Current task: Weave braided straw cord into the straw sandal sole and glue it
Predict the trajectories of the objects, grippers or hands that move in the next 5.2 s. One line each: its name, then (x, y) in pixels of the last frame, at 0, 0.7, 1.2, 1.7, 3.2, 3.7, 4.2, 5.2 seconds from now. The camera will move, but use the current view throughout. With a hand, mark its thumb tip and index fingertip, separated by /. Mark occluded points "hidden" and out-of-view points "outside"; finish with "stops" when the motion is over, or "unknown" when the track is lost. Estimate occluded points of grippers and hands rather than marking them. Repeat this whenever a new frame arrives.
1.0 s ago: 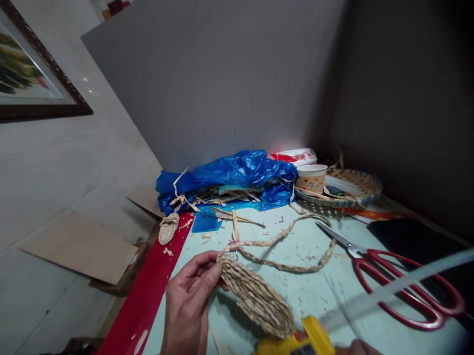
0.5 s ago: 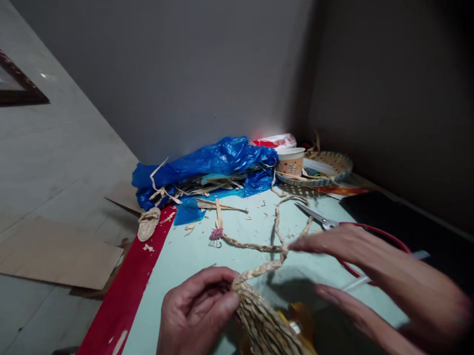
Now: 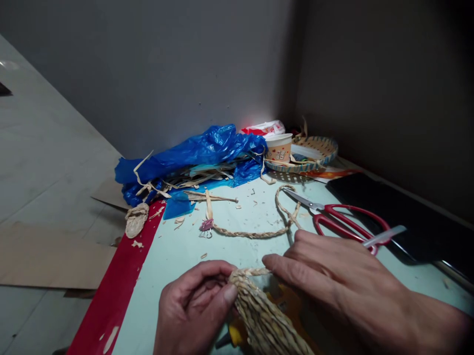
woven straw sandal sole: (252, 304) (256, 300) (252, 300) (252, 300) (234, 206) (247, 168) (265, 186) (268, 219)
braided straw cord: (285, 225) (288, 228) (290, 230) (291, 231) (229, 252) (221, 256) (245, 256) (309, 130)
right hand: (296, 284)/(272, 275) (293, 295)/(296, 317) (283, 307)/(284, 320) (280, 307)/(283, 322) (254, 222)/(245, 204) (264, 186)/(255, 167) (268, 218)/(252, 150) (348, 105)/(313, 117)

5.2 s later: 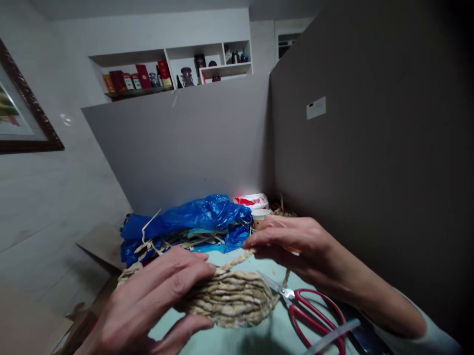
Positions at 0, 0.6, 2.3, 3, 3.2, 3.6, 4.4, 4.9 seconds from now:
woven straw sandal sole: (228, 298) (190, 251) (242, 261) (260, 283) (262, 285) (256, 263) (262, 263) (254, 254)
braided straw cord: (244, 256) (269, 201) (260, 222) (294, 285) (294, 286) (295, 279) stops
left hand: (201, 313)/(210, 270) (177, 263)/(179, 238) (214, 280)/(225, 247) (249, 269)/(257, 286) unknown
right hand: (258, 248)/(246, 251) (288, 193)/(286, 193) (256, 233)/(247, 212) (248, 226)/(237, 229) (247, 231)/(236, 232) (254, 212)/(248, 224) (257, 209)/(248, 218) (259, 209)/(250, 217)

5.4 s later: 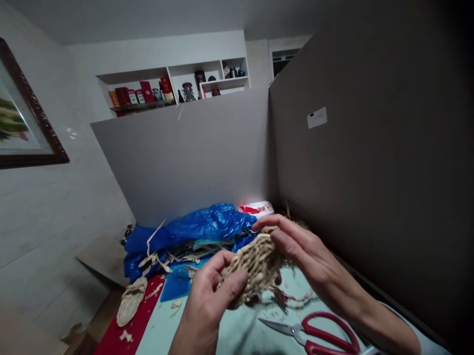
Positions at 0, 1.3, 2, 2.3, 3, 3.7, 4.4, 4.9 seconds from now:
woven straw sandal sole: (252, 266) (224, 257) (208, 259) (204, 283) (199, 338) (197, 339) outside outside
braided straw cord: (298, 299) (252, 256) (274, 249) (273, 248) (261, 245) (270, 241) (246, 255) (247, 263)
left hand: (251, 265)/(250, 273) (221, 257)/(230, 253) (206, 261)/(207, 250) (207, 283)/(200, 278) (200, 332)/(193, 334) (199, 334)/(194, 351) outside outside
right hand: (268, 229)/(253, 231) (262, 249)/(282, 278) (291, 229)/(329, 263) (295, 247)/(323, 275) (283, 265)/(289, 264) (314, 241)/(315, 234) outside outside

